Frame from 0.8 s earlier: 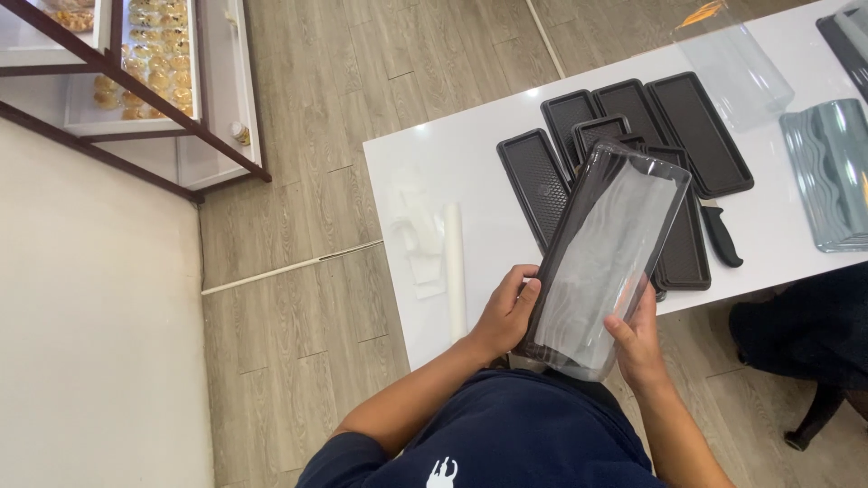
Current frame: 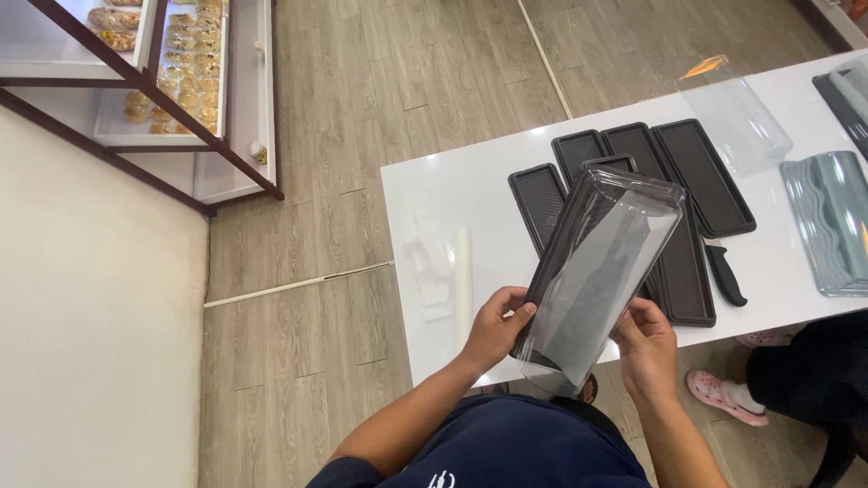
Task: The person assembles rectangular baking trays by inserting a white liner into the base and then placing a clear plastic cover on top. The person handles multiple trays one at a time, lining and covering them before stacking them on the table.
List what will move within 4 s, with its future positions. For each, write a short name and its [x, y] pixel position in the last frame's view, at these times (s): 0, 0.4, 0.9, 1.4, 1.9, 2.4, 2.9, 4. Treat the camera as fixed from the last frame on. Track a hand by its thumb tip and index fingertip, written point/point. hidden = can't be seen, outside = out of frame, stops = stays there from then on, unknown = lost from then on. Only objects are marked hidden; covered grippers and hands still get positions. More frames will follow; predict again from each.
dark tray with white liner and clear cover: [599, 278] [596, 283] [589, 294] [567, 293] [570, 292] [562, 301] [539, 283] outside
left hand: [531, 302]/[532, 297] [525, 301]/[532, 308] [532, 295]/[526, 316] [507, 289]/[506, 315] [541, 328]/[534, 285] [512, 289]/[513, 261] [496, 275]/[503, 283] [706, 250]/[711, 254]
right hand: [620, 306]/[616, 299] [621, 313]/[619, 314] [609, 327]/[612, 329] [594, 333]/[580, 308] [590, 333]/[577, 308] [597, 321]/[586, 325] [586, 308]/[579, 296] outside

